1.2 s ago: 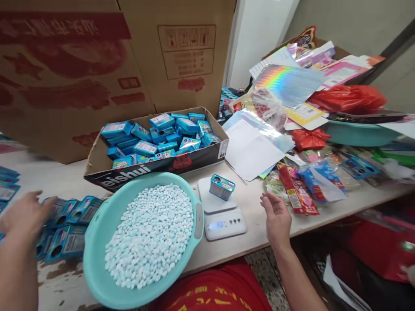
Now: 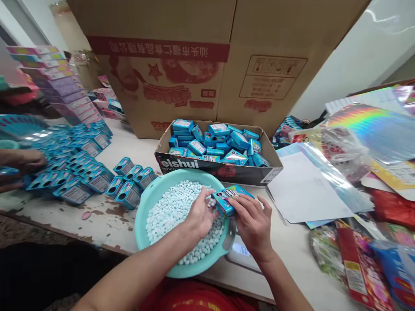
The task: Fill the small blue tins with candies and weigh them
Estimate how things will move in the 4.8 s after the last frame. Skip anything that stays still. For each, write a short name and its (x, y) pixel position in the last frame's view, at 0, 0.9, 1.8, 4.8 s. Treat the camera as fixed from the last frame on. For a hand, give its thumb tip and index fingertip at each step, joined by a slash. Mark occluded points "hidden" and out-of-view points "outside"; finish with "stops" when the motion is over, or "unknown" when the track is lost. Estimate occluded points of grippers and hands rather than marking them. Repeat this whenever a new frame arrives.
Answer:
small blue tin: (232, 199) (259, 215) (141, 160) (141, 160)
left hand: (204, 187)/(214, 189) (207, 196)/(210, 200) (207, 201)/(211, 200) (196, 137)/(197, 136)
right hand: (240, 206)/(231, 201) (258, 220)/(266, 214) (299, 249)/(301, 247) unknown

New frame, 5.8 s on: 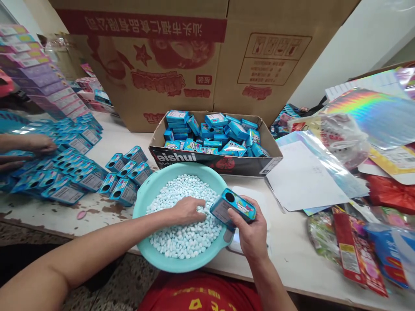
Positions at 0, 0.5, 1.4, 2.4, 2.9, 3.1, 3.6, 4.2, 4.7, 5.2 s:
small blue tin: (233, 209) (208, 210) (210, 213) (209, 208) (224, 207) (229, 206) (212, 203) stops
left hand: (206, 215)/(206, 212) (193, 177)/(189, 178) (202, 174)/(197, 175) (207, 173)/(204, 177) (210, 212)/(208, 207) (212, 228)/(214, 216) (201, 179)/(196, 183) (206, 167)/(203, 178) (211, 169)/(208, 177) (215, 169)/(210, 177)
right hand: (230, 208)/(237, 200) (200, 213)/(201, 202) (197, 211)/(201, 203) (199, 210)/(202, 200) (219, 211)/(224, 198) (220, 207)/(225, 195) (208, 207)/(212, 196) (203, 209)/(206, 197) stops

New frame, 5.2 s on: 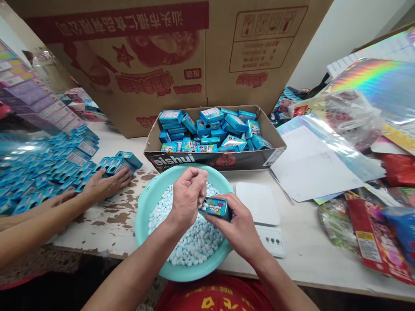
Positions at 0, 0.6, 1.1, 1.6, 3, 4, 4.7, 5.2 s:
small blue tin: (215, 208) (266, 206) (263, 201) (265, 201) (265, 201) (265, 201) (271, 203) (169, 147)
small blue tin: hidden hidden hidden (215, 123) (335, 267) (331, 267) (334, 273) (325, 263)
left hand: (212, 172)/(207, 181) (206, 190)/(207, 187) (211, 141)/(210, 136) (211, 129)/(208, 119) (210, 197)/(204, 199) (261, 186)/(268, 192) (269, 208)/(277, 193) (171, 152)/(159, 129)
right hand: (206, 215)/(208, 202) (263, 206)/(266, 196) (272, 205)/(281, 193) (314, 224)/(317, 220) (353, 275)/(337, 240) (353, 276)/(336, 244) (356, 282)/(335, 247) (358, 269)/(326, 245)

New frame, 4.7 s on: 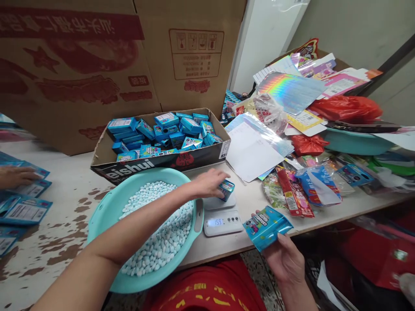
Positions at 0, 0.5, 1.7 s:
small blue tin: (225, 189) (110, 156) (83, 197)
small blue tin: (267, 228) (265, 224) (256, 220)
left hand: (223, 194)/(228, 180) (112, 161)/(94, 139) (172, 232)/(174, 215)
right hand: (276, 228)/(268, 209) (280, 219)/(265, 210) (263, 212)/(253, 208)

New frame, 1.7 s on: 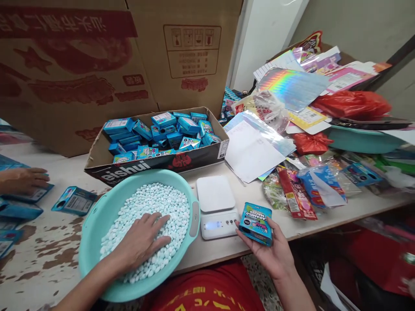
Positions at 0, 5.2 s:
small blue tin: (256, 224) (269, 218)
right hand: (264, 215)/(253, 210) (264, 218)/(274, 218)

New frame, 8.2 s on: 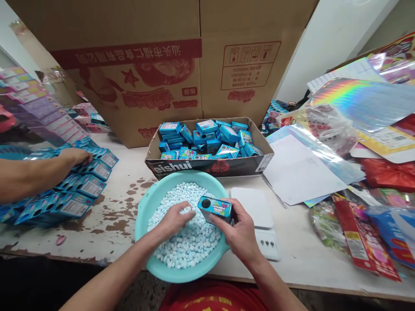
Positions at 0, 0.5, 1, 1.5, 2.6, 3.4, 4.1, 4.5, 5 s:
small blue tin: (216, 210) (203, 215) (202, 214) (204, 210) (206, 210) (259, 202) stops
small blue tin: hidden hidden hidden hidden hidden hidden (223, 145) (230, 225) (334, 230)
left hand: (196, 211)/(192, 213) (186, 180)/(184, 183) (192, 181)/(189, 179) (194, 179)/(192, 179) (191, 179)/(190, 184) (210, 151)/(211, 148) (220, 144)/(216, 134) (225, 223)/(229, 206) (203, 222)/(200, 208)
right hand: (212, 214)/(217, 203) (196, 218)/(200, 205) (196, 218)/(198, 204) (198, 218)/(201, 204) (203, 216)/(208, 202) (258, 201)/(266, 195) (286, 211)/(292, 206) (241, 232)/(233, 213) (341, 231)/(335, 221)

